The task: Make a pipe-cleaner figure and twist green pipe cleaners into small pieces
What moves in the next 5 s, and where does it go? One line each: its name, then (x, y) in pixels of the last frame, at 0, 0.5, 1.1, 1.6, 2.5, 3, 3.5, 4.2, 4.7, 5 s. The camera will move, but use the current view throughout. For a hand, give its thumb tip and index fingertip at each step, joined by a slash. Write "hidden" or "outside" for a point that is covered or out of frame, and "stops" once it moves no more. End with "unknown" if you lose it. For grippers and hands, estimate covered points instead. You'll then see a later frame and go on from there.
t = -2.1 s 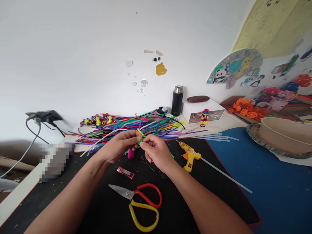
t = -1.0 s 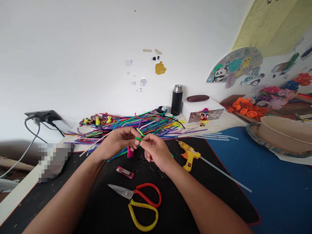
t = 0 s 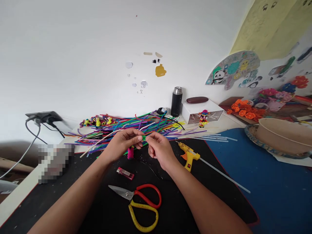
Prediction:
small twisted green pipe-cleaner piece: (144, 138) (143, 136) (144, 136) (143, 136) (141, 134) (143, 135) (144, 138) (143, 137) (143, 155) (144, 155)
left hand: (145, 138)/(143, 137) (146, 140)/(143, 137) (148, 140)/(145, 137) (140, 133)/(141, 133) (144, 135)/(141, 135) (143, 135)/(145, 134) (145, 138)/(147, 138) (143, 134)/(142, 134) (143, 149)/(145, 151) (143, 157)/(143, 157)
right hand: (145, 137)/(148, 141) (146, 135)/(148, 140) (147, 133)/(148, 138) (147, 133)/(149, 138) (145, 135)/(147, 140) (146, 134)/(147, 137) (144, 136)/(147, 140) (146, 135)/(148, 140) (153, 129)/(152, 135) (150, 130)/(149, 137)

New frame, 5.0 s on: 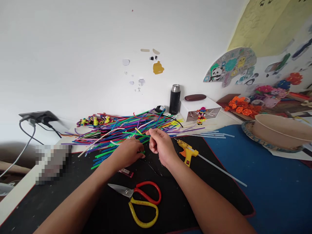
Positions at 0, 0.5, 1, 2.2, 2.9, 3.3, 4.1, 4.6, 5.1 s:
small twisted green pipe-cleaner piece: (143, 153) (142, 134) (143, 135) (145, 136) (142, 136) (142, 138) (143, 138) (145, 150) (148, 148)
left hand: (143, 155)/(142, 155) (143, 135)/(143, 137) (144, 135)/(142, 135) (147, 135)/(143, 136) (144, 137)/(143, 137) (143, 136)/(140, 139) (143, 139)/(142, 140) (134, 132)/(133, 133) (138, 143)/(139, 145)
right hand: (149, 128)/(148, 135) (147, 130)/(145, 138) (144, 132)/(146, 138) (145, 131)/(148, 139) (142, 135)/(145, 141) (142, 136)/(145, 141) (142, 137)/(145, 142) (149, 148)/(148, 151) (150, 146)/(153, 148)

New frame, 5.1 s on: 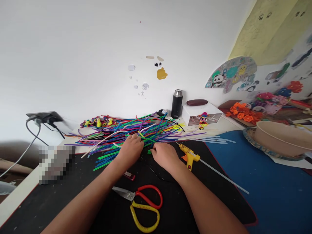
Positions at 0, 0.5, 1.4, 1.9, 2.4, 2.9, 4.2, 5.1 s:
magenta pipe-cleaner figure: hidden hidden (118, 156) (116, 158) (113, 161) (109, 163) (105, 162) (106, 160)
long green pipe cleaner: hidden hidden (129, 124) (97, 112) (136, 127) (134, 137) (144, 141) (146, 142)
left hand: (140, 146)/(141, 148) (139, 144)/(140, 147) (131, 123)/(129, 125) (96, 111)/(88, 113) (135, 125)/(133, 127) (124, 125)/(123, 127) (103, 168)/(103, 163) (102, 163)/(100, 162)
right hand: (152, 150)/(154, 152) (149, 145)/(150, 148) (145, 142)/(146, 147) (137, 147)/(140, 153) (134, 147)/(138, 155) (143, 141)/(135, 145) (151, 133)/(145, 140) (150, 133)/(144, 142)

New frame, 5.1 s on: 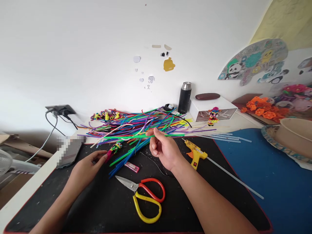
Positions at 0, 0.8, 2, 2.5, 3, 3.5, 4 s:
magenta pipe-cleaner figure: (112, 151) (112, 152) (101, 151) stops
long green pipe cleaner: (149, 136) (149, 136) (150, 127) (153, 125) (157, 130) (154, 130) (152, 134)
left hand: (108, 154)/(107, 153) (110, 160)/(106, 160) (148, 114)/(152, 122) (148, 118)/(153, 123) (154, 124)/(154, 131) (150, 122)/(150, 130) (152, 124)/(149, 130)
right hand: (153, 127)/(148, 136) (152, 127)/(146, 136) (156, 124)/(152, 132) (161, 119)/(159, 125) (163, 120)/(163, 125) (163, 119)/(159, 124) (158, 124)/(154, 136)

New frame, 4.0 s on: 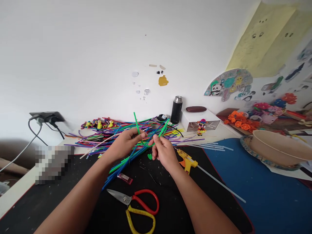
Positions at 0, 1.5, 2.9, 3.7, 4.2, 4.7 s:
long green pipe cleaner: (148, 144) (142, 142) (140, 136) (139, 135) (138, 135) (136, 138)
left hand: (149, 134)/(144, 139) (148, 137)/(141, 144) (141, 127)/(137, 134) (142, 127)/(138, 134) (141, 127)/(139, 133) (136, 124)/(135, 130)
right hand: (154, 134)/(150, 145) (138, 146)/(138, 158) (142, 147)/(149, 151) (141, 149)/(147, 155) (141, 149)/(145, 156) (138, 151)/(141, 161)

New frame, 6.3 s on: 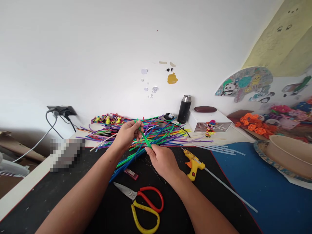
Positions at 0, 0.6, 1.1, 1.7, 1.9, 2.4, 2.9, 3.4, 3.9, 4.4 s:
long green pipe cleaner: (145, 136) (145, 136) (152, 126) (151, 125) (146, 129) (140, 133) (150, 127) (146, 130) stops
left hand: (143, 120)/(142, 127) (145, 119)/(143, 125) (150, 125)/(146, 112) (158, 127)/(163, 134) (149, 121)/(153, 131) (133, 112)/(134, 124) (144, 126)/(146, 128) (151, 128)/(146, 133) (148, 125)/(141, 132) (148, 125)/(144, 130)
right hand: (147, 148)/(150, 154) (148, 146)/(147, 155) (152, 138)/(150, 152) (150, 139)/(152, 153) (149, 140)/(149, 153) (147, 143)/(146, 155) (151, 138)/(147, 150) (147, 143)/(143, 153) (148, 142)/(143, 150) (152, 140)/(145, 149)

